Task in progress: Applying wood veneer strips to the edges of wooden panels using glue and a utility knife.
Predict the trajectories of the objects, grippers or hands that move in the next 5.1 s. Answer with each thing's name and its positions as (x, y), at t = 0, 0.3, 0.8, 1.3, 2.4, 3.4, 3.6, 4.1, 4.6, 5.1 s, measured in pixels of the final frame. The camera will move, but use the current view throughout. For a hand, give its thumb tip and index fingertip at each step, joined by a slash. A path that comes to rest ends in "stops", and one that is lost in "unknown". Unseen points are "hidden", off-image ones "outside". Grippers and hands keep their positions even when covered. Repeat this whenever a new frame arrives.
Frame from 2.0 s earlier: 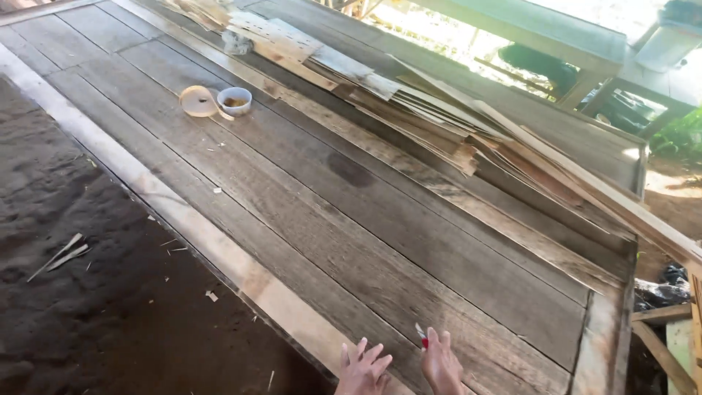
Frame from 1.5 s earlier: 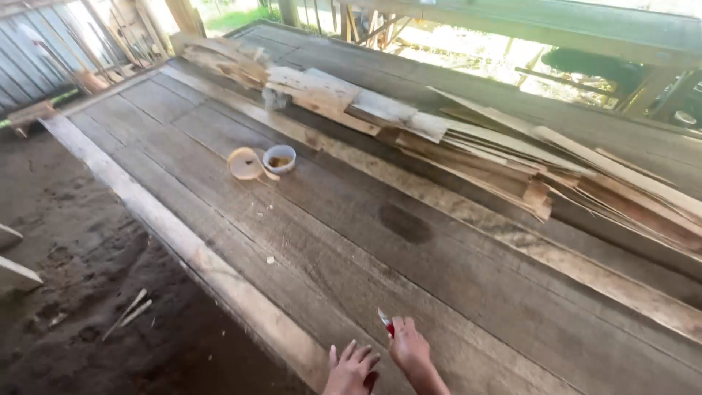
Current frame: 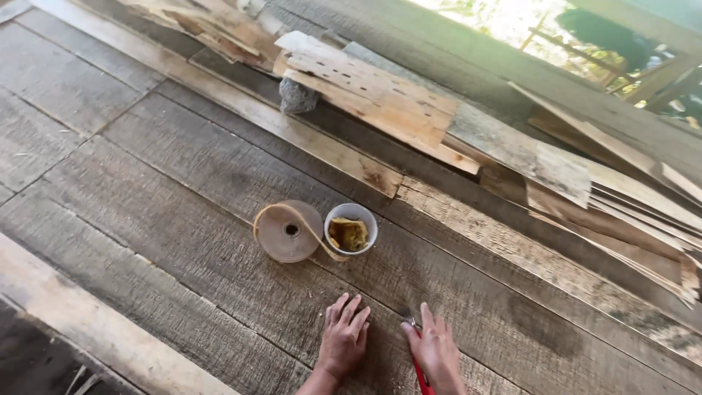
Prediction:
red utility knife: (421, 371) (396, 356) stops
roll of brown veneer tape: (290, 230) (290, 230) (290, 230) (271, 227) (226, 208) (237, 271) (232, 252) (232, 263) (233, 259) (233, 254)
long strip of perforated veneer tape: hidden hidden hidden hidden (360, 263) (339, 286) (393, 308) (388, 308) (391, 311) (433, 382)
left hand: (366, 326)/(368, 311) (362, 326)/(365, 312) (275, 303)/(282, 287) (238, 232)/(235, 225) (197, 195)/(214, 198) (228, 246)/(253, 268) (216, 234)/(250, 249) (237, 262)/(255, 273) (231, 258)/(249, 269) (234, 256)/(253, 264)
right hand: (405, 325)/(426, 305) (392, 293)/(400, 279) (276, 249)/(283, 236) (315, 280)/(315, 282) (372, 283)/(373, 274) (324, 267)/(325, 279) (403, 290)/(406, 301) (268, 263)/(273, 276) (280, 267)/(272, 290) (358, 288)/(358, 297)

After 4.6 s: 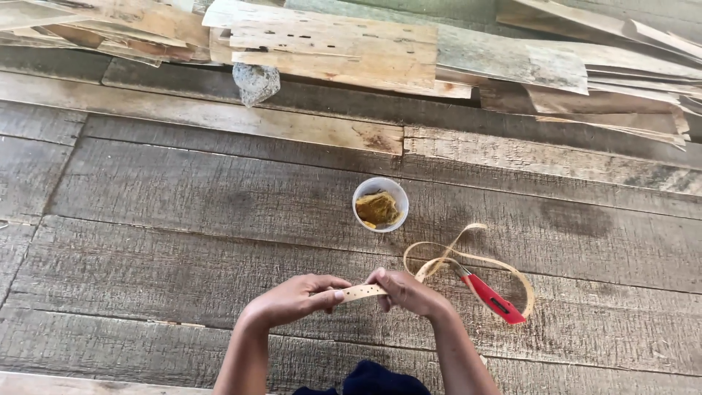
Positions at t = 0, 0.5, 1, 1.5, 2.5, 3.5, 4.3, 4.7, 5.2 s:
roll of brown veneer tape: (342, 293) (336, 287) (346, 283) (351, 285) (316, 240) stops
plastic cup with yellow sponge: (381, 204) (381, 204) (381, 204) (381, 204) (390, 233) stops
long strip of perforated veneer tape: (510, 270) (564, 313) (559, 319) (570, 327) (557, 331) (488, 321) (456, 314) (408, 308) (420, 287)
left hand: (343, 294)/(350, 291) (346, 291)/(347, 282) (371, 291)/(357, 279) (370, 296)/(359, 279) (368, 264)/(362, 240) (375, 260)/(381, 275) (352, 268)/(361, 286) (382, 259)/(391, 256) (423, 202)/(438, 188)
right hand: (381, 274)/(370, 295) (459, 258)/(459, 265) (373, 279)/(382, 288) (376, 298)/(380, 303) (396, 263)/(395, 235) (415, 255)/(390, 230) (410, 270)/(381, 239) (398, 194)/(386, 188) (451, 136)/(448, 142)

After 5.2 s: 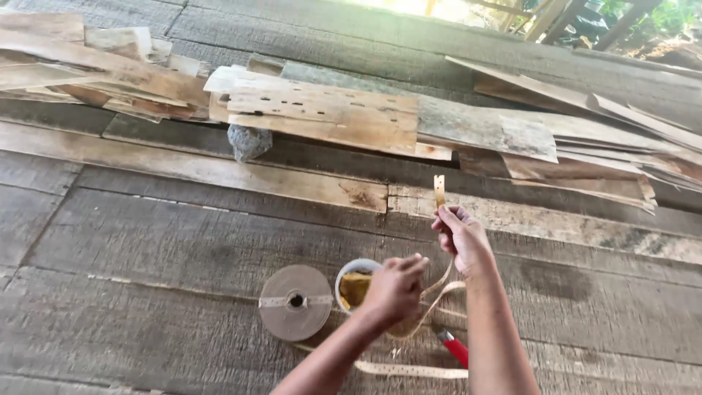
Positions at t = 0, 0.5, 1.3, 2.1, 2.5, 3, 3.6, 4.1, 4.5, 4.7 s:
long strip of perforated veneer tape: (411, 371) (437, 259) (431, 256) (428, 271) (429, 294) (436, 285) (381, 259) (388, 264) (389, 268) (388, 271)
left hand: (414, 277)/(430, 261) (404, 207)/(397, 173) (396, 206)/(407, 189) (400, 207)/(409, 191) (404, 206)/(411, 194) (399, 187)/(395, 173) (400, 202)/(406, 212) (384, 206)/(388, 218) stops
right hand: (442, 207)/(439, 212) (428, 189)/(428, 193) (415, 198)/(412, 202) (416, 195)/(415, 200) (414, 187)/(426, 187) (426, 183)/(431, 182) (439, 168)/(436, 168) (421, 184)/(422, 185) (421, 187)/(426, 186) (420, 188)/(428, 188)

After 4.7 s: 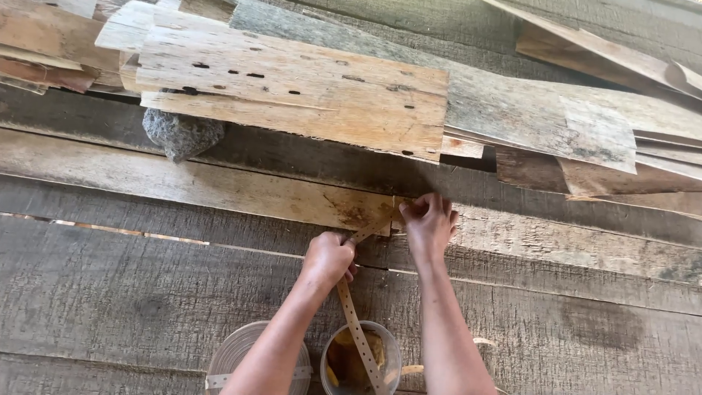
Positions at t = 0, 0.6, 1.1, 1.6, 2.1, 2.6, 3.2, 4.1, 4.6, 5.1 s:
plastic cup with yellow sponge: (361, 359) (361, 359) (361, 359) (361, 359) (361, 359) (361, 359) (361, 359) outside outside outside
long strip of perforated veneer tape: (355, 327) (354, 327) (349, 341) (356, 325) (358, 321) (373, 365) outside outside outside outside
left hand: (356, 246)/(360, 268) (349, 246)/(355, 261) (360, 258)/(357, 264) (355, 244)/(349, 245) (355, 240)/(350, 243) (358, 247)/(358, 251) outside outside outside unknown
right hand: (404, 206)/(414, 207) (368, 164)/(372, 154) (358, 160)/(365, 144) (385, 158)/(387, 150) (376, 154)/(388, 150) (384, 212)/(382, 195) outside outside outside outside

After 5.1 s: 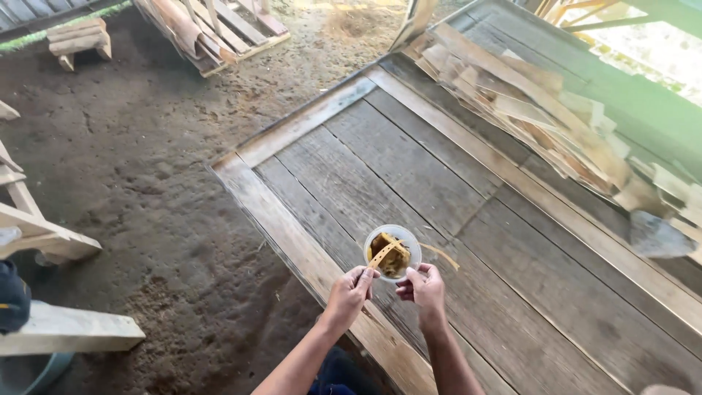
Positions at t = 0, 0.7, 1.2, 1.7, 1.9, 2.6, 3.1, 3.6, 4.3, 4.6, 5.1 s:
plastic cup with yellow sponge: (392, 252) (352, 158) (367, 168) stops
long strip of perforated veneer tape: (384, 318) (337, 194) (334, 198) (324, 164) (322, 139) (348, 95) (349, 132) (350, 126) (355, 128) (355, 126) (354, 104)
left hand: (371, 271)/(381, 277) (330, 155)/(334, 165) (339, 161)/(335, 172) (320, 138)/(310, 145) (309, 112)/(304, 122) (333, 108)/(348, 99) (343, 101)/(353, 93) (358, 96)/(369, 88) (354, 98)/(367, 98) (354, 94)/(366, 95) (365, 74)/(367, 76)
right hand: (413, 270)/(412, 266) (357, 154)/(367, 159) (354, 183)/(347, 163) (354, 168)/(347, 152) (348, 165)/(348, 145) (370, 68)/(368, 69) (370, 95)/(368, 100) (367, 99)/(364, 102) (364, 100)/(363, 105) (367, 100)/(368, 106) (370, 75)/(370, 82)

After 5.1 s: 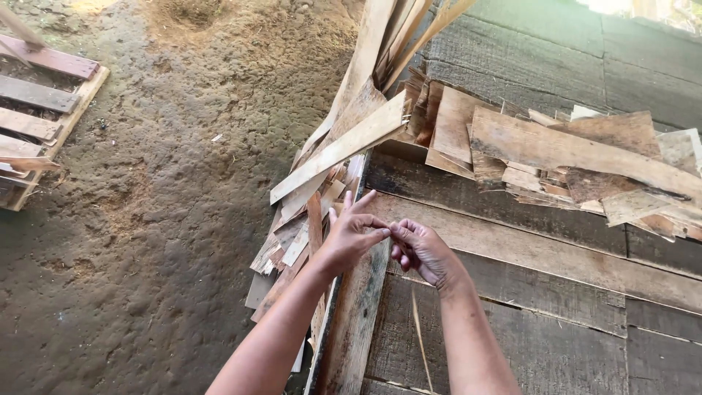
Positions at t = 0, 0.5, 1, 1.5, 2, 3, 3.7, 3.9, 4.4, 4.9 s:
long strip of perforated veneer tape: (418, 327) (439, 320) (435, 314) (446, 334) (435, 375) (455, 346) (459, 334) (449, 325) outside outside
left hand: (389, 234)/(391, 229) (360, 237)/(366, 221) (387, 252)/(380, 228) (391, 239)/(381, 216) (387, 241)/(381, 218) (416, 208)/(416, 178) (422, 203)/(428, 172) (469, 277)/(457, 223) outside outside
right hand: (393, 223)/(398, 233) (396, 229)/(397, 231) (391, 227)/(394, 228) (393, 225)/(397, 228) (402, 216)/(400, 222) (485, 255)/(481, 263) (486, 242)/(481, 254) (494, 242)/(483, 255) outside/(568, 388) outside

